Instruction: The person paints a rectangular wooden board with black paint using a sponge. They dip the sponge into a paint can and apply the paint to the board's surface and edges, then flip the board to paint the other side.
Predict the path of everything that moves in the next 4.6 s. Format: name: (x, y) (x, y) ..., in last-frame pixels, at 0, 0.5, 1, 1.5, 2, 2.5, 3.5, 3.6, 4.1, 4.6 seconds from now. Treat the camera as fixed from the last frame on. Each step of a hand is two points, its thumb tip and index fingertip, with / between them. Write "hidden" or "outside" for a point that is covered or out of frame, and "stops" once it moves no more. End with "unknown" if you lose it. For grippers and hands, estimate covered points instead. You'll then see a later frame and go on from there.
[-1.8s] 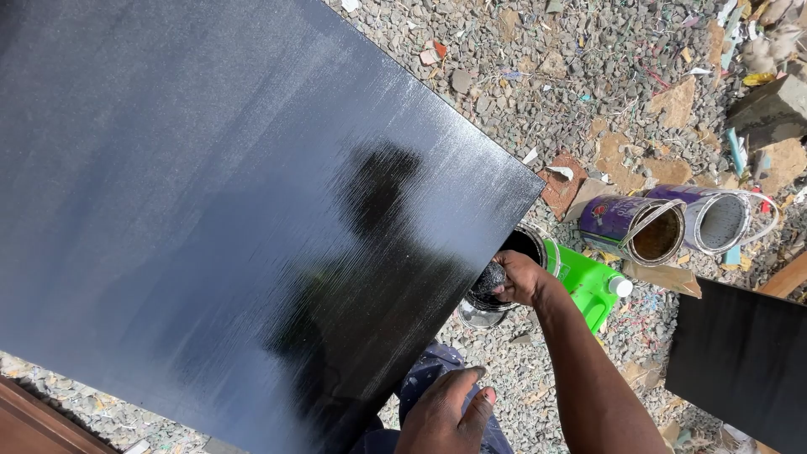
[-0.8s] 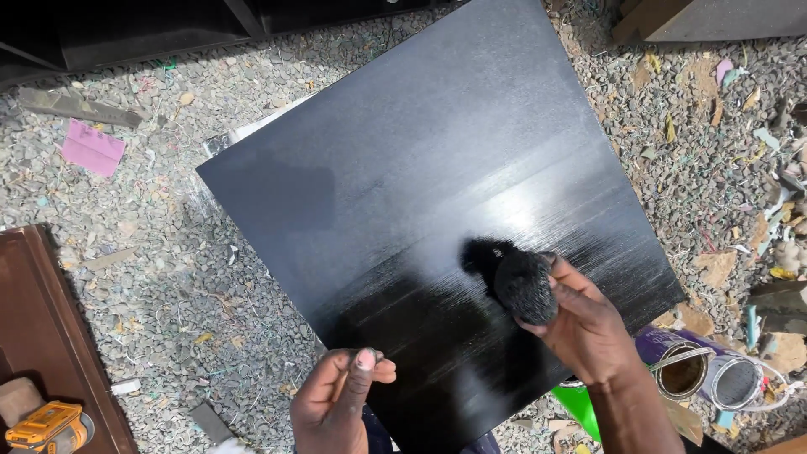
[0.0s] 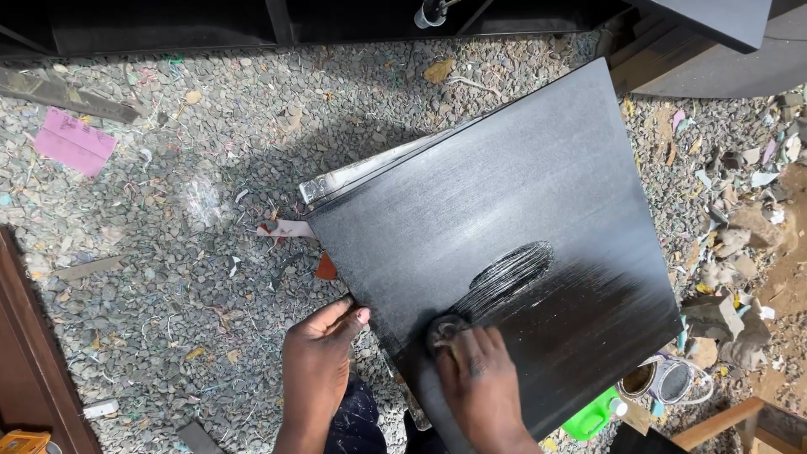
paint-soaked black sponge: (445, 333) (544, 285) (672, 194) (531, 266) (369, 370) (504, 268) (324, 396) (388, 395) (606, 408) (558, 349)
left hand: (369, 318)/(351, 294) (369, 317)/(348, 298) (367, 315)/(346, 297) (363, 306)/(367, 328) (360, 306)/(352, 313) (358, 311)/(348, 320) (278, 307)/(293, 296) (335, 330)/(340, 319) outside outside
right hand: (444, 348)/(451, 347) (542, 293)/(547, 296) (682, 189)/(680, 190) (534, 274)/(547, 286) (371, 380)/(382, 398) (503, 272)/(516, 279) (328, 398)/(339, 402) (384, 398)/(378, 397) (616, 408)/(613, 400) (558, 348)/(552, 345)

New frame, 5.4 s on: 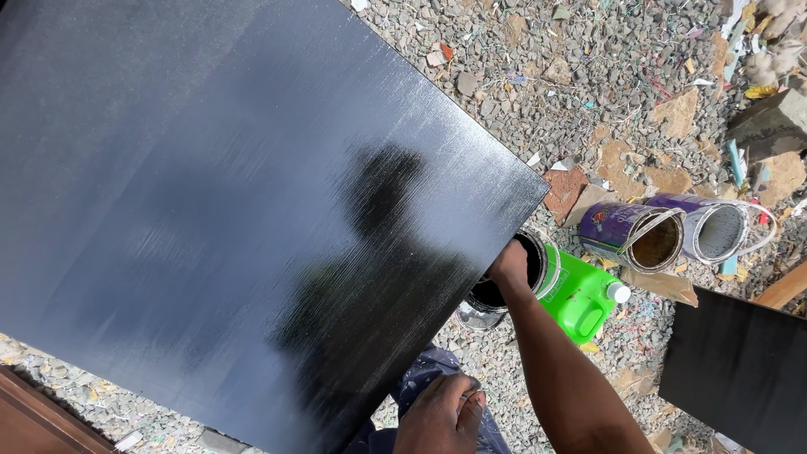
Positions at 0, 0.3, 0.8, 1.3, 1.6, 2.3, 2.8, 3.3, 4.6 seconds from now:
black painted wooden board: (227, 183) (227, 183) (227, 183) (227, 183) (227, 183) (210, 200) (241, 195) (254, 188) (240, 183)
paint-soaked black sponge: (497, 266) (499, 269) (499, 274) (574, 266) (195, 203) (145, 137) outside (224, 73) (159, 111)
left hand: (481, 393)/(474, 386) (481, 396)/(473, 381) (479, 398)/(473, 380) (348, 413)/(340, 430) (55, 367)/(111, 357) outside outside outside outside
right hand: (489, 246)/(491, 253) (499, 257)/(502, 260) (500, 259)/(497, 254) (594, 253)/(559, 238) (204, 194)/(205, 185) (134, 140)/(157, 123) outside (230, 77)/(235, 69) (167, 120)/(170, 119)

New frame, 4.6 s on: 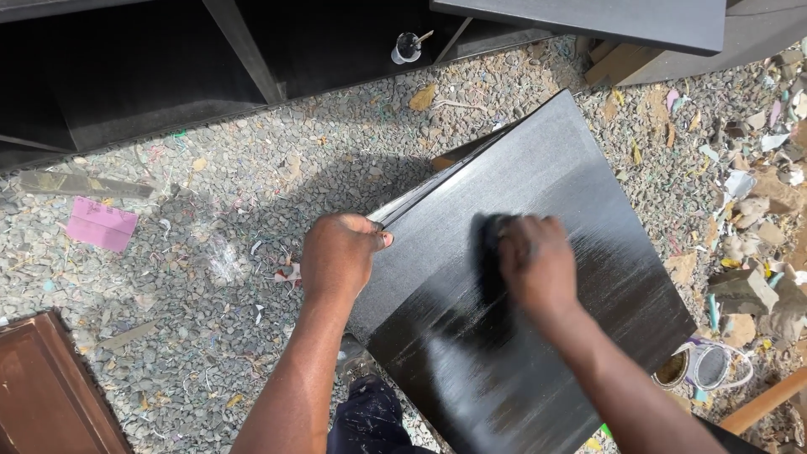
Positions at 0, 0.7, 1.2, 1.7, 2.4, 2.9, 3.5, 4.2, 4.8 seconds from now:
paint-soaked black sponge: (502, 235) (469, 401) (643, 391) (582, 357) (582, 365) (580, 381) (691, 423) (456, 232) (382, 307)
left hand: (393, 235)/(380, 233) (404, 279)/(406, 277) outside outside outside outside (598, 448)/outside (343, 229)/(361, 243) (356, 200)/(378, 227)
right hand: (508, 242)/(509, 241) (470, 406)/(471, 406) (650, 395)/(647, 385) (583, 356)/(576, 350) (593, 351)/(583, 355) (590, 375)/(600, 376) (691, 414)/(664, 399) (460, 234)/(462, 227) (383, 315)/(397, 326)

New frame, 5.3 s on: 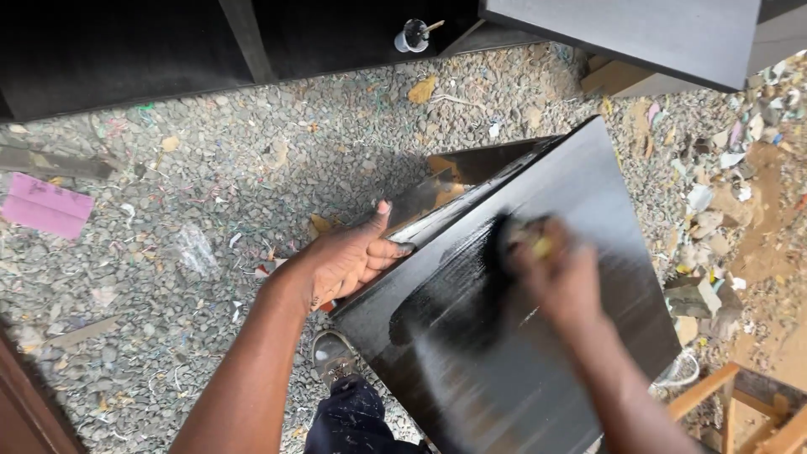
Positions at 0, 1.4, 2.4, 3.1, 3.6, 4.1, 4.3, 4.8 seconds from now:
paint-soaked black sponge: (523, 245) (491, 228) (371, 299) outside outside outside outside outside
left hand: (381, 205)/(402, 250) (345, 183)/(406, 259) (211, 187)/(338, 192) outside outside outside outside outside
right hand: (525, 245)/(526, 240) (489, 234)/(495, 226) (365, 302)/(362, 291) outside outside outside outside outside

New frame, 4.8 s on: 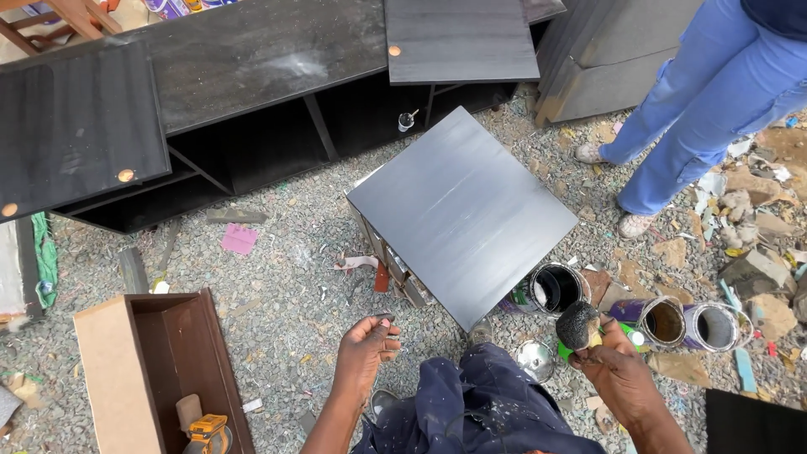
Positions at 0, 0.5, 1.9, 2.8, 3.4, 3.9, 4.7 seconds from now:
black painted wooden board: (463, 212) (463, 212) (463, 212) (458, 208) (460, 210) (512, 212) (680, 401)
paint-soaked black sponge: (579, 325) (575, 231) (596, 212) (555, 165) (545, 150) (646, 191) outside
left hand: (386, 324)/(393, 323) (412, 280)/(416, 286) (361, 208)/(367, 227) (368, 233)/(384, 251) (376, 248)/(388, 257) (403, 221)/(413, 235) (577, 317)/(572, 300)
right hand: (591, 346)/(595, 313) (594, 219)/(590, 222) (584, 217)/(590, 215) (537, 170)/(541, 180) (540, 153)/(537, 160) (625, 190)/(622, 202) outside

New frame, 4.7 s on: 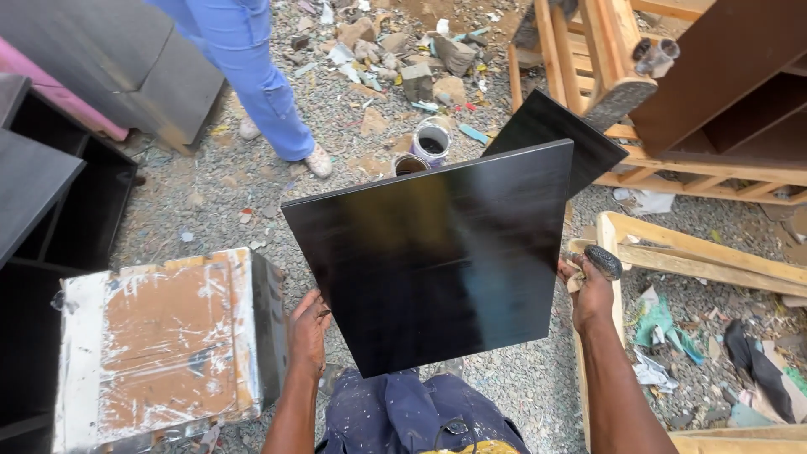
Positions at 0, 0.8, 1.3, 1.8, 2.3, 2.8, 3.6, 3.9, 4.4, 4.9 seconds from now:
black painted wooden board: (431, 259) (642, 305) (642, 292) (615, 288) (610, 296) (619, 294) (598, 285) stops
paint-soaked black sponge: (599, 262) (732, 410) (657, 419) (588, 386) (571, 383) (573, 373) (569, 302) (573, 314) (483, 327) outside
left hand: (323, 307)/(315, 291) (503, 274)/(513, 246) (560, 221)/(560, 204) (581, 224)/(587, 218) (581, 244)/(591, 245) (583, 248)/(587, 239) (517, 280)/(519, 281) (507, 300)/(509, 304) (404, 380)/(408, 381) outside
right hand: (580, 261)/(574, 258) (720, 397)/(711, 392) (650, 409)/(647, 403) (587, 378)/(585, 375) (570, 376)/(569, 374) (573, 365)/(569, 365) (558, 297)/(558, 298) (562, 323)/(562, 318) (475, 348)/(485, 355) outside

